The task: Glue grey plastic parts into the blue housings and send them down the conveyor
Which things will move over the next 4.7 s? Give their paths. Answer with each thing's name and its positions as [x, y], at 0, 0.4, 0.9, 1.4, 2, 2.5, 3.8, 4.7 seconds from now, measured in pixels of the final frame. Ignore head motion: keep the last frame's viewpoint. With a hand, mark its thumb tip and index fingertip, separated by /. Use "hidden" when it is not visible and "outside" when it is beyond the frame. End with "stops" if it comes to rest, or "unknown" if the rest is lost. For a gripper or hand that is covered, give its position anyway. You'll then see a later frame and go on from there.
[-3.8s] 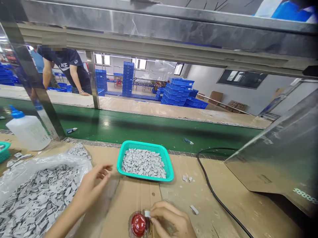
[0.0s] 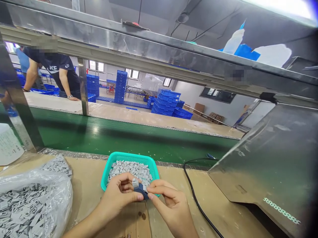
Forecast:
blue housing with grey tip: [140, 189] [135, 181] [137, 182] [116, 153] [103, 144] [51, 138] stops
small grey plastic part: [145, 188] [139, 182] [131, 185] hidden hidden hidden hidden hidden
left hand: [144, 196]/[137, 187] [139, 183]/[138, 175] [135, 178]/[141, 169] [119, 151]/[117, 149] [105, 145]/[103, 141] [119, 172]/[126, 169] [117, 171]/[123, 171] [115, 172]/[122, 172]
right hand: [149, 193]/[146, 194] [150, 197]/[138, 186] [158, 187]/[153, 177] [165, 177]/[163, 168] [176, 184]/[175, 173] [158, 180]/[161, 174] [135, 184]/[129, 178] [153, 197]/[151, 199]

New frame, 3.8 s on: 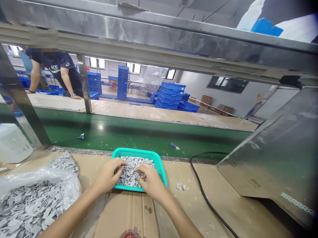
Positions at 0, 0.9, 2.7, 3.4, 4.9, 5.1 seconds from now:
blue housing with grey tip: [174, 146] [174, 146] [140, 144] [104, 184] [108, 236] [107, 237]
small grey plastic part: hidden [159, 193] [155, 229] outside [123, 225] [121, 226]
left hand: [121, 167]/[128, 167] [119, 168]/[127, 167] [145, 137]/[144, 135] [111, 182]/[116, 171] [120, 237]/[114, 230] [120, 237]/[113, 231]
right hand: [141, 179]/[134, 174] [159, 192]/[157, 194] [163, 233]/[152, 235] outside [131, 227]/[122, 228] [131, 228]/[119, 229]

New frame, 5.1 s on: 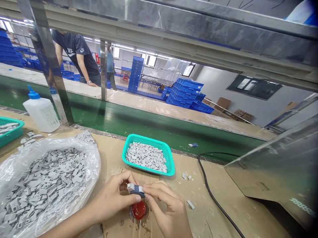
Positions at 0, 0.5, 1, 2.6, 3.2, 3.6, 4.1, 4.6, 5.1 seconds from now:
blue housing with grey tip: [136, 190] [136, 176] [135, 176] [110, 125] stops
blue housing with grey tip: [194, 145] [194, 145] [194, 145] hidden [124, 167] [121, 181] [120, 184] [120, 186] [120, 189]
small grey plastic part: [141, 189] [136, 180] [133, 181] hidden hidden hidden hidden hidden hidden
small grey plastic part: hidden hidden hidden hidden [165, 181] [151, 201] [143, 205] [143, 203] [143, 202]
left hand: [141, 197]/[135, 191] [137, 175]/[143, 166] [139, 181]/[143, 163] [173, 136]/[172, 134] [122, 167]/[123, 157] [121, 181]/[123, 170] [122, 190]/[127, 175] [121, 186]/[127, 178] [121, 184]/[127, 176]
right hand: [149, 193]/[141, 190] [150, 193]/[146, 175] [161, 162]/[156, 156] unknown

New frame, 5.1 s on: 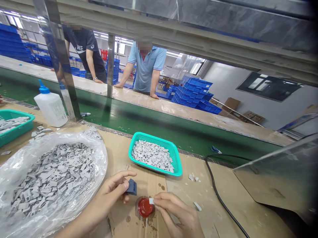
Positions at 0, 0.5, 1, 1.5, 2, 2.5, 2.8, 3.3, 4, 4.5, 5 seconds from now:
blue housing with grey tip: [131, 187] [132, 192] [129, 195] [130, 193] [138, 186] [131, 169] [136, 130] [130, 126] [122, 121] stops
blue housing with grey tip: [216, 150] [216, 150] [216, 150] [216, 150] [216, 150] [216, 150] [216, 150] [216, 150] [220, 122] [145, 164] [135, 173]
small grey plastic part: [152, 201] [148, 194] [138, 194] [138, 196] [135, 189] hidden hidden hidden hidden hidden hidden
small grey plastic part: hidden hidden hidden hidden hidden hidden hidden hidden [185, 169] [183, 173] [172, 187]
left hand: [129, 182]/[135, 174] [135, 193]/[142, 182] [137, 200]/[146, 190] [138, 199]/[143, 189] [137, 183]/[143, 182] [133, 168]/[138, 170] [137, 135]/[138, 134] unknown
right hand: [159, 204]/[150, 205] [154, 197]/[149, 193] [148, 197]/[138, 197] [149, 202]/[138, 202] [149, 199]/[152, 181] [171, 160]/[165, 153] [164, 161]/[157, 158] [167, 159]/[161, 155] [187, 168]/[179, 168] [188, 176]/[182, 175] unknown

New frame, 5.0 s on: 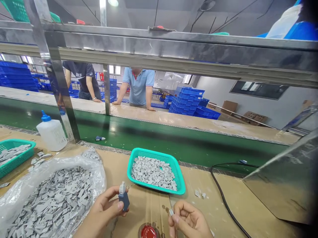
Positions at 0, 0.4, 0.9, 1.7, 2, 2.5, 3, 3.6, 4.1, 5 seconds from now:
blue housing with grey tip: [124, 198] [121, 200] [122, 206] [121, 221] [116, 204] [120, 211] [127, 211] [128, 231] [125, 232] [110, 186]
small grey plastic part: [171, 209] [163, 225] [163, 232] [151, 228] [150, 232] [150, 230] [151, 229] [142, 230] [134, 234] hidden
left hand: [124, 199]/[127, 189] [125, 206]/[127, 192] [128, 213]/[130, 200] [135, 233]/[131, 219] [122, 207]/[126, 195] [128, 211]/[131, 199] [130, 214]/[136, 199] outside/[138, 233] outside/[136, 237] [108, 179]/[114, 168]

